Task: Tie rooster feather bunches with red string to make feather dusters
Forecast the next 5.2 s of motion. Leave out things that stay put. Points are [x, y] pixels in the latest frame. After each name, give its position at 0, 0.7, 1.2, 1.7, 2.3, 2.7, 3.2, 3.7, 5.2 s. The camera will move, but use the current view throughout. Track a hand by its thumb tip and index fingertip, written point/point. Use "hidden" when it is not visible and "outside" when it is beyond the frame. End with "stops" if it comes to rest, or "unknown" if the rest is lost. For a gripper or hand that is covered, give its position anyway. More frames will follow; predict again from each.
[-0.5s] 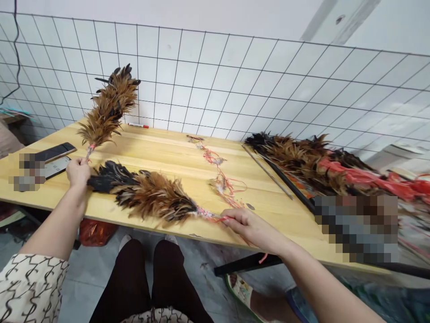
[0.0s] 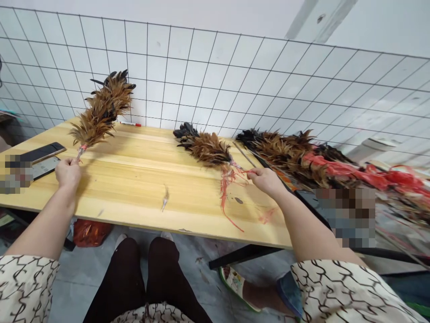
black-tipped brown feather duster: [207, 149] [175, 201] [227, 153] [174, 171] [213, 156] [180, 153] [184, 170] [183, 153] [164, 127]
mostly brown feather duster: [102, 112] [104, 111] [100, 113] [103, 112] [101, 113] [100, 111] [100, 112] [101, 114] [106, 130]
red binding string: [245, 172] [255, 223] [270, 185] [251, 203] [261, 185] [247, 189] [244, 193] [242, 183] [190, 191]
tangle of red string scraps: [227, 178] [225, 172] [225, 172] [225, 172] [242, 165] [239, 160] stops
left hand: [76, 161]/[79, 164] [76, 162]/[77, 165] [76, 163]/[76, 165] [77, 162]/[77, 165] [76, 164]/[77, 166] [77, 162]/[80, 164] [77, 161]/[78, 165] [78, 161]/[80, 164] [85, 166]/[81, 167]
right hand: [246, 174]/[248, 180] [249, 222]/[257, 233] [267, 184]/[266, 190] [241, 203]/[247, 210] [257, 184]/[256, 189] [237, 190]/[242, 197] [236, 193]/[241, 200] [232, 184]/[235, 190] [185, 161]/[185, 163]

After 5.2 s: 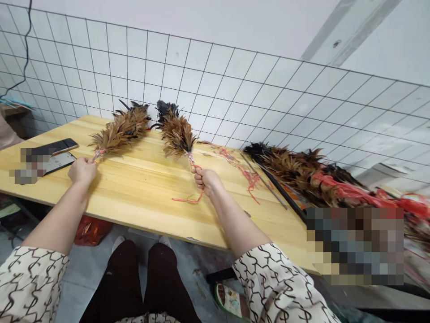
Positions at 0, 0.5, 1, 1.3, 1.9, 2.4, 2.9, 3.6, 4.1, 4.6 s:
black-tipped brown feather duster: [177, 134] [182, 135] [182, 125] [180, 124] [172, 124] [181, 118] [172, 111] [183, 112] [181, 110] [187, 108]
mostly brown feather duster: [121, 132] [131, 138] [132, 138] [130, 141] stops
red binding string: [198, 199] [193, 198] [190, 200] [188, 200] [184, 201] [184, 203] [190, 197] [192, 193] [195, 195] [188, 202]
left hand: [95, 164]/[92, 165] [113, 155]/[113, 147] [103, 162]/[102, 161] [162, 152]/[164, 154] [184, 155]/[181, 160] [185, 155]/[185, 158] [181, 151]/[176, 154] [185, 154]/[179, 156] [183, 152]/[181, 154] [187, 154]/[184, 157]
right hand: [194, 169]/[194, 171] [192, 171]/[192, 173] [188, 169]/[189, 173] [186, 168]/[187, 174] [179, 173]/[179, 177] [179, 172]/[177, 178] [183, 171]/[180, 177] [191, 168]/[191, 174] [189, 171]/[188, 175] [178, 175]/[178, 178]

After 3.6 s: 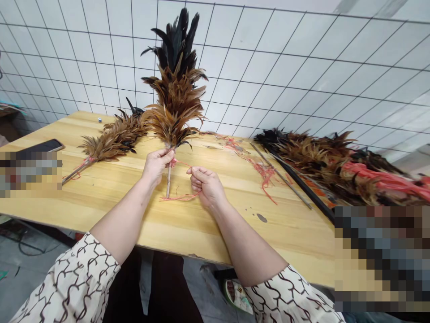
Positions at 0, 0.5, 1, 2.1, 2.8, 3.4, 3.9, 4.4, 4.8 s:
black-tipped brown feather duster: [176, 97] [172, 94] [179, 91] [183, 78] [240, 99] [203, 106] [211, 101] [197, 102] [196, 105]
red binding string: [192, 196] [196, 198] [187, 207] [188, 195] [190, 199] [192, 204] [189, 203] [182, 200] [195, 201]
left hand: [181, 150]/[174, 152] [179, 147]/[178, 150] [184, 150]/[181, 153] [187, 155]/[180, 153] [193, 158]/[189, 163] [194, 162]/[188, 166] [191, 156]/[184, 163] [183, 151]/[177, 158] [181, 152]/[177, 158]
right hand: [189, 167]/[189, 174] [187, 170]/[187, 174] [173, 176]/[175, 179] [177, 160]/[181, 157] [189, 153]/[192, 158] [185, 155]/[186, 161] [185, 154]/[185, 161] [169, 164]/[176, 166] [175, 164]/[180, 168]

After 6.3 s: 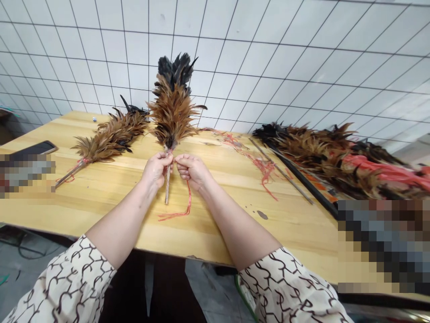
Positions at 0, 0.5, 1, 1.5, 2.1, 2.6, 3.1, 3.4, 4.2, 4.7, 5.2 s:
black-tipped brown feather duster: [173, 109] [171, 107] [171, 116] [176, 120] [162, 122] [143, 123] [150, 126] [159, 124] [151, 116] [150, 108] [149, 109]
red binding string: [189, 199] [191, 194] [192, 195] [192, 195] [187, 193] [185, 202] [194, 195] [193, 202] [192, 211] [189, 206] [188, 206]
left hand: [177, 155]/[168, 156] [176, 156]/[164, 156] [174, 158]/[165, 157] [175, 158]/[165, 152] [177, 155]/[167, 153] [172, 147]/[166, 151] [175, 149]/[167, 157] [178, 154]/[166, 161] [173, 157]/[165, 159] [173, 148]/[164, 155] [173, 151]/[161, 157]
right hand: [171, 157]/[176, 161] [164, 151]/[180, 158] [160, 153]/[173, 161] [168, 155]/[176, 161] [170, 154]/[177, 158] [165, 159]/[168, 165] [166, 168]/[169, 170] [165, 166]/[173, 174] [167, 165]/[170, 171] [161, 160]/[166, 165] [159, 166]/[161, 170]

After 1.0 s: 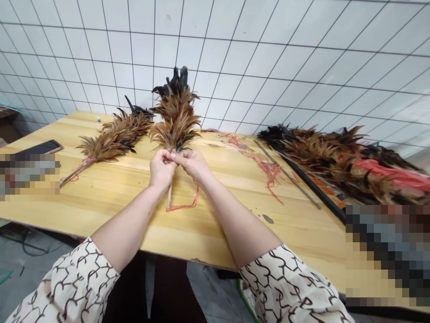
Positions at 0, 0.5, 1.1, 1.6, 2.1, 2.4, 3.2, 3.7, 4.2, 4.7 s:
black-tipped brown feather duster: [176, 117] [180, 121] [166, 123] [147, 124] [155, 127] [163, 125] [155, 117] [155, 109] [154, 110] [145, 111]
red binding string: [196, 197] [196, 197] [191, 195] [189, 204] [198, 198] [197, 205] [195, 213] [193, 208] stops
left hand: [178, 159]/[169, 158] [179, 160]/[169, 153] [181, 156]/[171, 154] [176, 148]/[170, 152] [180, 150]/[171, 158] [182, 155]/[170, 162] [177, 159]/[169, 160] [177, 149]/[168, 156] stops
right hand: [164, 154]/[177, 162] [172, 157]/[180, 162] [174, 155]/[181, 159] [169, 161]/[172, 166] [170, 170]/[173, 172] [168, 167]/[176, 175] [170, 166]/[174, 172] [165, 162]/[170, 167] [163, 168]/[165, 172] [162, 166]/[168, 170]

